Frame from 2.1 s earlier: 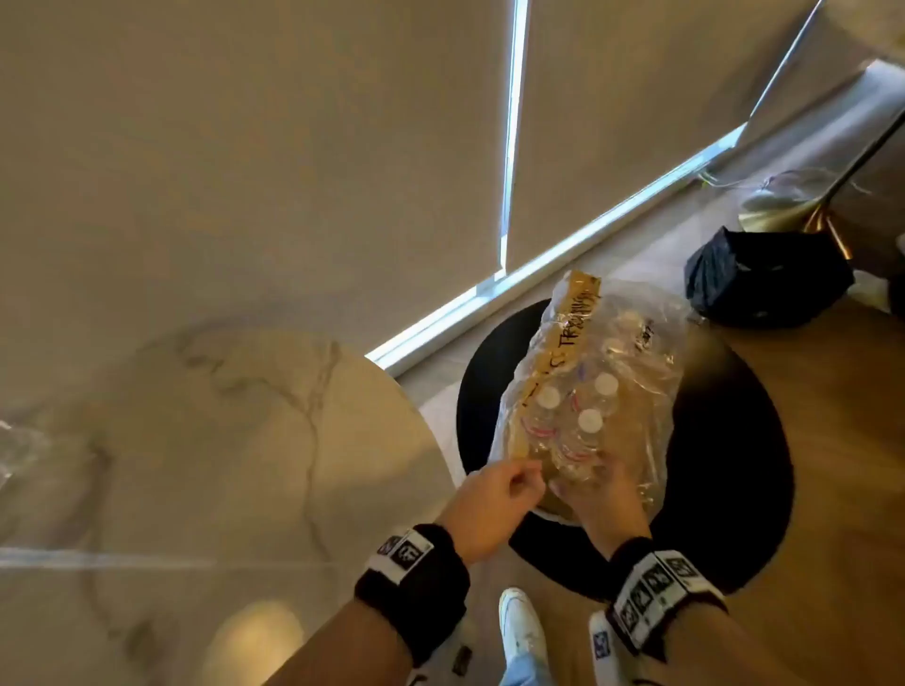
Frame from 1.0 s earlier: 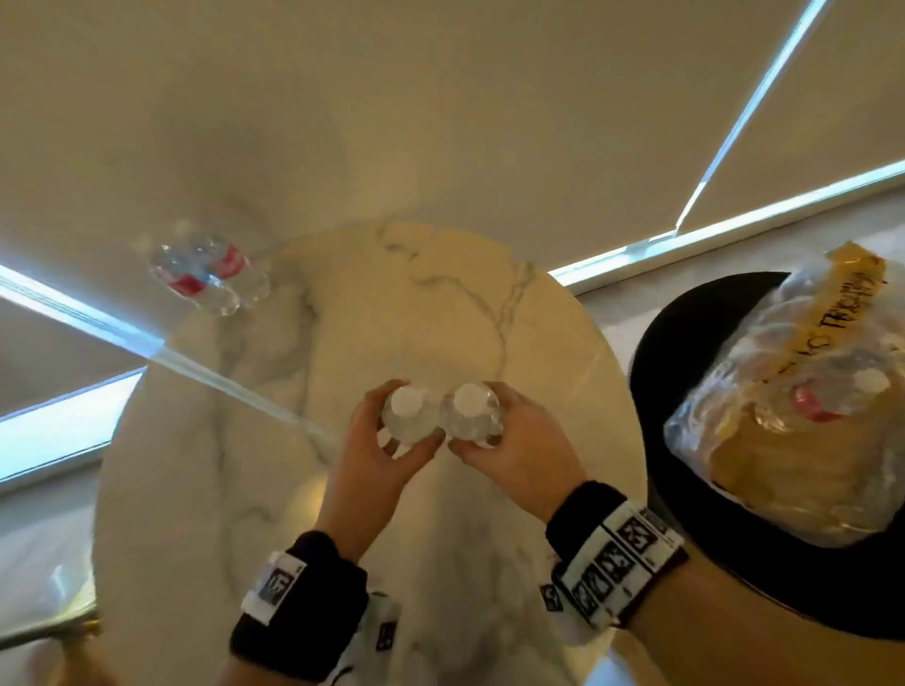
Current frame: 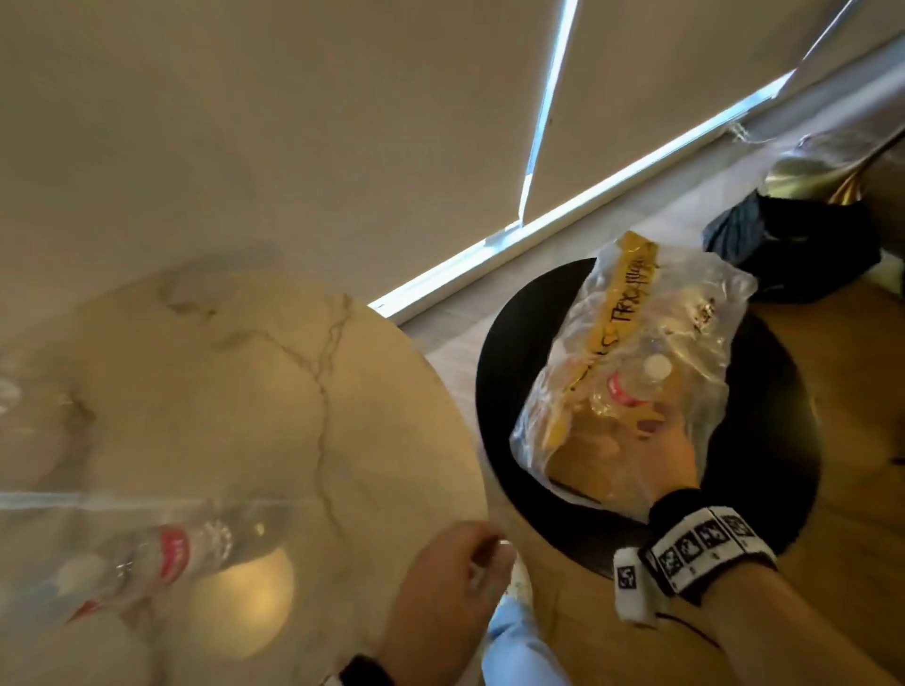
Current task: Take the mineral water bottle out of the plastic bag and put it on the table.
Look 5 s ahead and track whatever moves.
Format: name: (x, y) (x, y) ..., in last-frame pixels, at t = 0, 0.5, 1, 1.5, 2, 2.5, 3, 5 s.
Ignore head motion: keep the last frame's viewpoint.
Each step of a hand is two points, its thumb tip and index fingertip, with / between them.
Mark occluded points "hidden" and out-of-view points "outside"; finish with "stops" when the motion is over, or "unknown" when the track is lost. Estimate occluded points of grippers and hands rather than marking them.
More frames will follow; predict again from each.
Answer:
clear plastic bag with yellow tape: (629, 371) (629, 371) (629, 371) (629, 371) (632, 379) (648, 347) stops
small water bottle: hidden (607, 371) (520, 458) (98, 682) (102, 673) stops
small water bottle: (631, 385) (643, 388) (596, 465) (177, 628) (180, 614) stops
small water bottle: hidden hidden (635, 359) (635, 359) (635, 359) (647, 354) (659, 389) hidden
left hand: (520, 557)/(522, 541) (623, 381)/(622, 361) (560, 494)/(526, 424) outside/(102, 656) outside (626, 348)/(627, 350) (632, 373)/(633, 351) (639, 345)/(628, 347)
right hand: (608, 427)/(643, 409) (610, 405)/(629, 377) (558, 502)/(578, 444) outside/(174, 601) (488, 485)/(491, 493) (625, 346)/(638, 350) (633, 408)/(649, 370) (638, 356)/(633, 358)

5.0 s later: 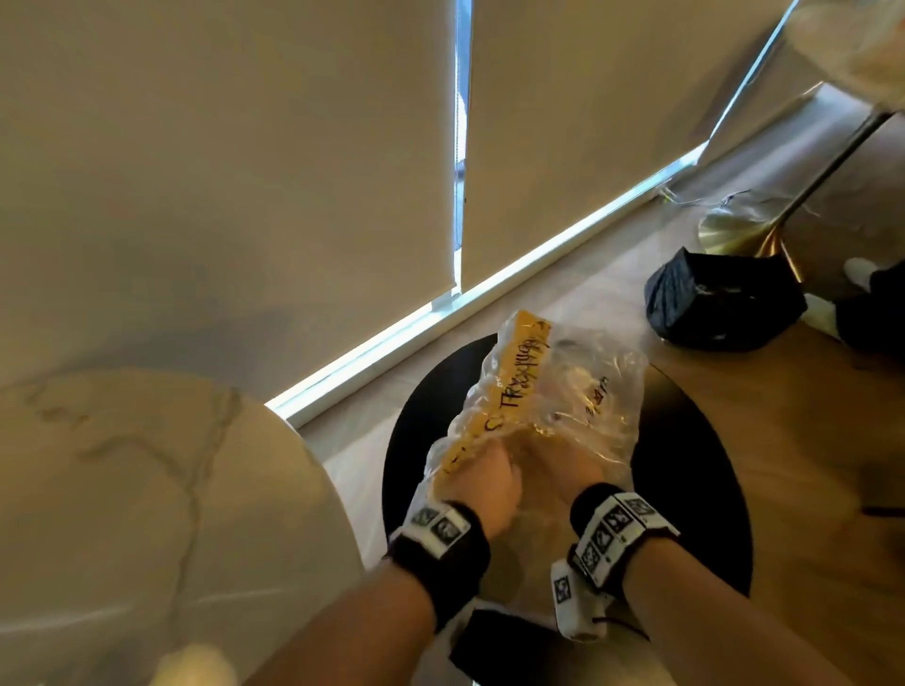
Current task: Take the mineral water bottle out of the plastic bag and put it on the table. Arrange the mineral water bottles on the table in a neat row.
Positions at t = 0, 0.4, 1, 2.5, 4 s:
clear plastic bag with yellow tape: (537, 438) (540, 443) (521, 425) (521, 425) hidden
small water bottle: hidden hidden (516, 485) outside outside
small water bottle: hidden (550, 443) (582, 460) outside outside
right hand: (536, 444)/(538, 443) (530, 462)/(530, 448) (550, 504)/(564, 444) outside outside

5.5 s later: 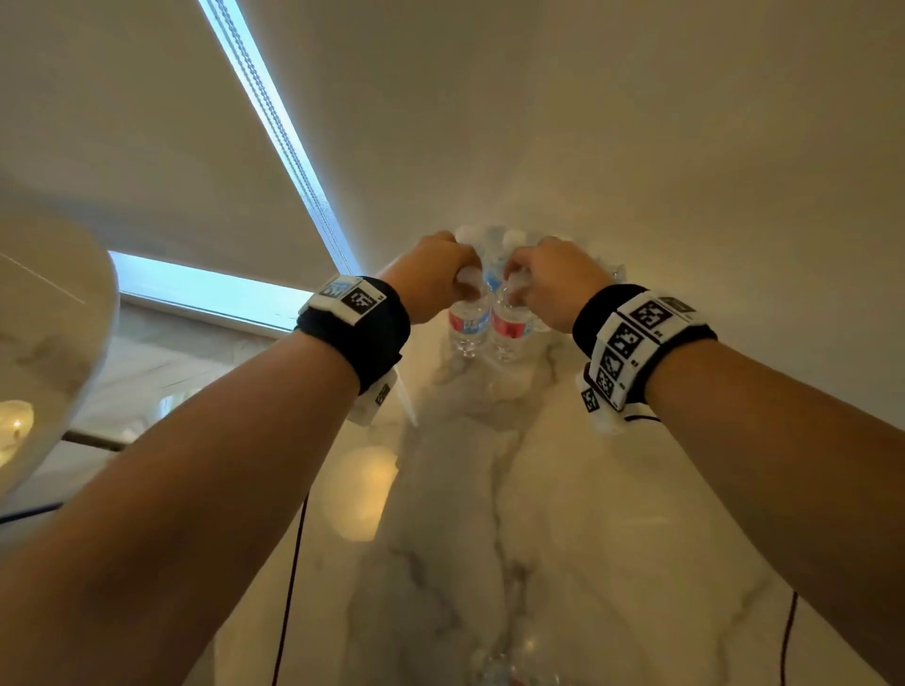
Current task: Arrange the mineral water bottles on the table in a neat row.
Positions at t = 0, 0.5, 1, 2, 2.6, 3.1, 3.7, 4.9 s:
small water bottle: hidden hidden hidden (522, 652) (553, 341) (552, 324) (550, 300) (550, 300)
small water bottle: hidden hidden hidden outside (610, 345) (613, 337) (651, 429) hidden
small water bottle: outside outside outside outside outside outside outside (658, 350)
small water bottle: outside outside outside outside outside outside outside (721, 343)
left hand: (475, 289)/(475, 273) (484, 285)/(462, 274) (482, 289)/(460, 260) outside/(552, 661) (586, 324)/(580, 297) (568, 304)/(586, 275) outside (658, 330)/(678, 315)
right hand: (513, 294)/(509, 276) (508, 290)/(519, 275) (515, 307)/(509, 260) outside/(607, 684) (617, 325)/(612, 302) (613, 325)/(607, 288) outside (744, 320)/(747, 304)

